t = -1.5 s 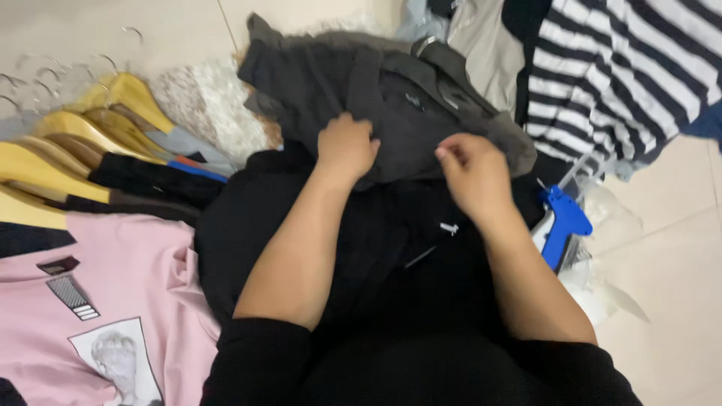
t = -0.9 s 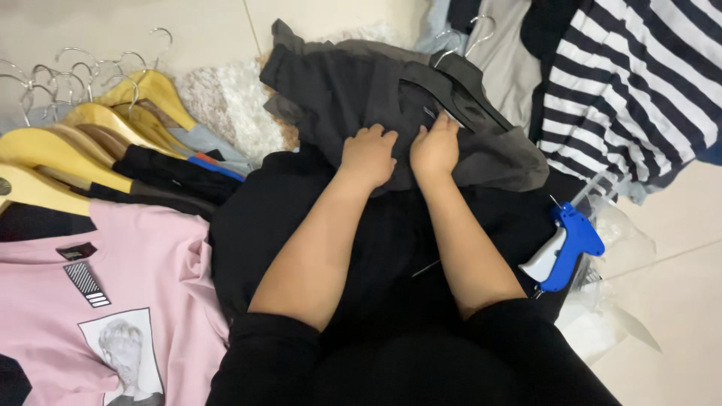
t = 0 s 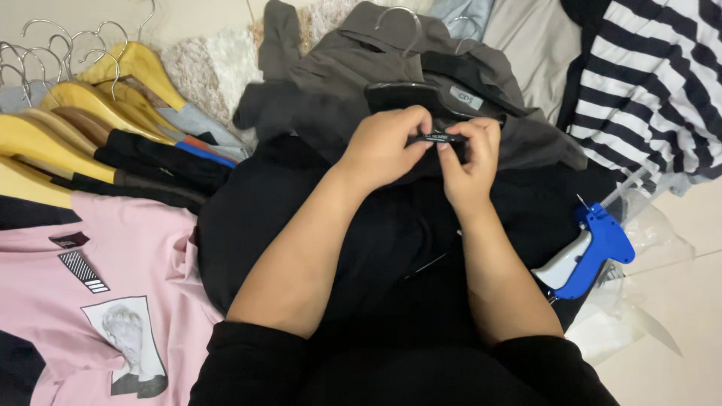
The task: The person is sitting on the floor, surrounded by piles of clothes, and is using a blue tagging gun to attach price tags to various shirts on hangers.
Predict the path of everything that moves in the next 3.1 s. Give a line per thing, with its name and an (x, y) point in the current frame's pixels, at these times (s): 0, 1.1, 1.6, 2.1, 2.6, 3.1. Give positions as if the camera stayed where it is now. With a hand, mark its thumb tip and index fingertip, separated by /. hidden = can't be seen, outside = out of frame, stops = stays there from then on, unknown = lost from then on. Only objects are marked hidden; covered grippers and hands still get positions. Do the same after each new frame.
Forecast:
dark charcoal shirt on black hanger: (384, 118) (365, 132) (357, 133) (356, 133) (356, 132) (351, 131)
left hand: (426, 154)/(426, 140) (436, 152)/(434, 152) (434, 143)/(426, 152) (431, 149)/(430, 151) (435, 150)/(428, 151) (425, 137)/(436, 124)
right hand: (441, 146)/(451, 139) (441, 152)/(449, 157) (441, 151)/(447, 154) stops

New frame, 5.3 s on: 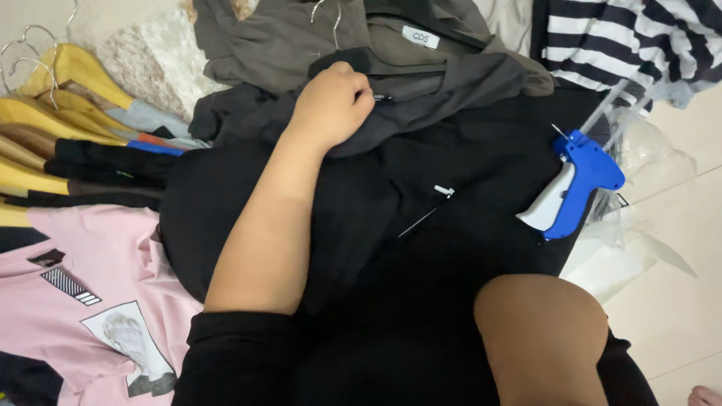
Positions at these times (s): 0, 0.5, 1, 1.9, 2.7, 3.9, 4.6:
dark charcoal shirt on black hanger: (378, 107) (406, 107) (407, 107) (407, 105) (296, 111) (299, 109) (292, 111)
left hand: (367, 99)/(363, 112) (392, 119)/(378, 110) (388, 120)/(378, 114) (405, 130)/(401, 126) (380, 128)/(386, 122) (384, 124)/(386, 115) (373, 106)/(375, 116)

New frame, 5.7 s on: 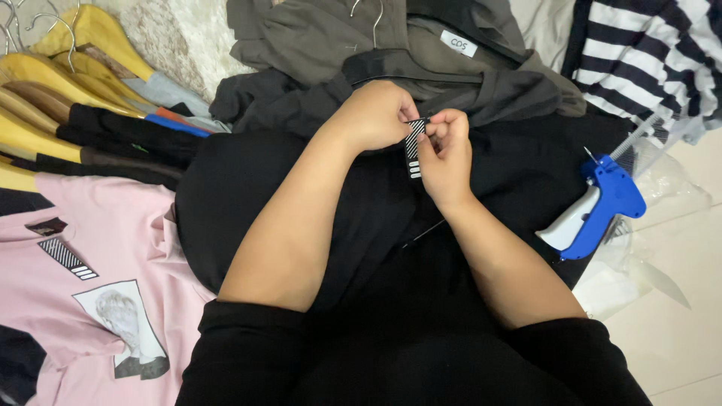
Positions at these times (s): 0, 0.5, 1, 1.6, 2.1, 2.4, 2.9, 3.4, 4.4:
dark charcoal shirt on black hanger: (333, 99) (427, 99) (331, 108) (328, 102) (327, 105) (331, 102) (331, 109) (335, 106) (322, 100)
blue tagging gun: (609, 198) (609, 198) (583, 186) (467, 149) (466, 150) (465, 150) (454, 140) (457, 134) (448, 101)
black-and-white striped tag: (414, 149) (412, 147) (408, 144) (409, 136) (410, 137) (410, 134) hidden hidden hidden
left hand: (411, 137)/(416, 128) (403, 136)/(407, 127) (393, 133)/(408, 131) (403, 130)/(412, 121) (404, 129)/(412, 125) (403, 122)/(410, 118) (403, 109)/(416, 100) (413, 116)/(423, 102) (414, 95)/(401, 76)
right hand: (424, 143)/(436, 127) (537, 189)/(557, 189) (547, 206)/(570, 223) (443, 169)/(460, 172) (447, 170)/(463, 176) (450, 179)/(466, 179) (429, 164)/(456, 187) (433, 160)/(450, 162) (435, 105)/(443, 124)

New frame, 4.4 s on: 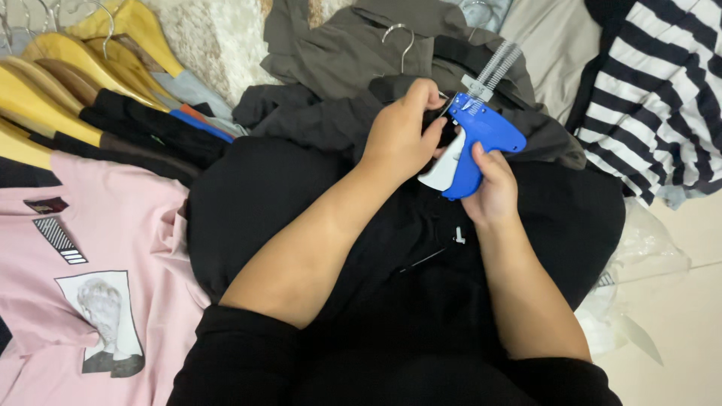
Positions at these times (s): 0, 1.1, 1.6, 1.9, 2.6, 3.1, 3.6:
dark charcoal shirt on black hanger: (355, 118) (355, 114) (354, 122) (358, 125) (407, 132) (321, 186) (345, 129)
blue tagging gun: (476, 138) (471, 138) (477, 170) (498, 211) (594, 273) (604, 259) (604, 259)
black-and-white striped tag: hidden hidden hidden hidden (412, 114) (376, 130) (390, 132)
left hand: (442, 127)/(433, 109) (439, 123)/(441, 101) (426, 115)/(426, 118) (423, 105)/(421, 107) (376, 106)/(360, 75) (284, 212)/(261, 175) (182, 144)/outside
right hand: (465, 140)/(469, 158) (484, 141)/(448, 147) (486, 174)/(464, 173) (500, 225)/(476, 219) (633, 298)/(659, 309) (521, 197)/(536, 175) (554, 201)/(565, 190)

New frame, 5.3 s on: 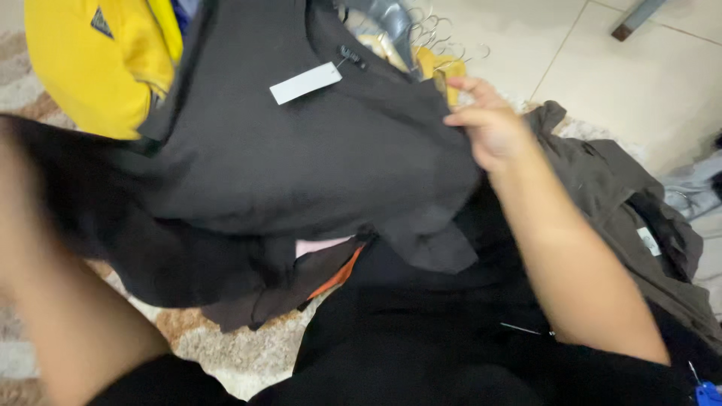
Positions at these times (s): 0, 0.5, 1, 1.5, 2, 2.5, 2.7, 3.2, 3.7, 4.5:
dark charcoal shirt on black hanger: (282, 147) (350, 134) stops
olive COS shirt on black hanger: (609, 209) (609, 209) (613, 195) (630, 156) (600, 167) (607, 176) (609, 177) (608, 177) (612, 179) (640, 194)
black-and-white striped tag: (306, 82) (319, 117) stops
left hand: (5, 129)/(43, 130) (583, 182)/(593, 164) (591, 167)/(581, 160) (639, 210)/(644, 204) (626, 208)/(624, 208) (627, 233)/(628, 228) (627, 234)/(633, 230) (617, 240)/(622, 237) (621, 237)/(617, 239) (628, 146)/(630, 153)
right hand: (449, 132)/(452, 90) (607, 206)/(613, 201) (658, 248)/(668, 252) (713, 209)/outside (670, 222)/(685, 216) (653, 238)/(668, 232) (646, 238)/(665, 231) (645, 235)/(663, 230) (641, 237)/(656, 233) (652, 239)/(668, 234)

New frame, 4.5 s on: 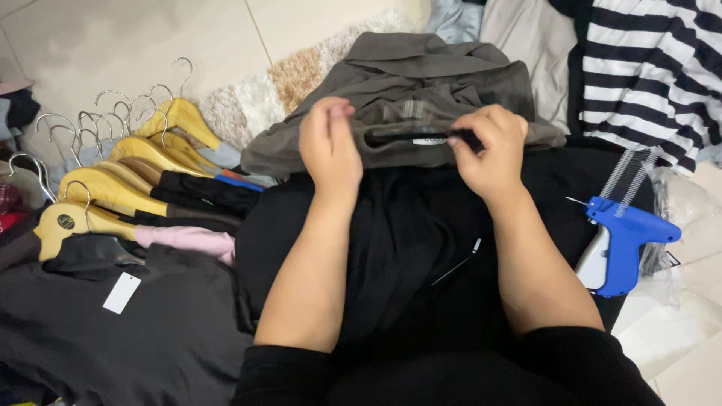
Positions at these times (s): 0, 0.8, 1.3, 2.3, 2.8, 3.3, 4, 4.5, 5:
olive COS shirt on black hanger: (406, 107) (400, 127) (396, 117) (397, 118) (411, 113) (415, 115) (444, 105) (444, 104) (453, 107)
left hand: (335, 113)/(347, 112) (416, 187)/(416, 173) (417, 148)/(430, 137) (448, 159)/(444, 167) (445, 160)/(438, 178) (458, 162)/(442, 174) (451, 159)/(438, 169) (431, 157)/(426, 154) (441, 171)/(446, 168)
right hand: (450, 142)/(455, 132) (446, 213)/(439, 189) (445, 176)/(454, 164) (453, 162)/(452, 173) (449, 165)/(448, 175) (470, 163)/(449, 170) (699, 260)/(626, 241) (664, 259)/(676, 255) (678, 253)/(666, 261)

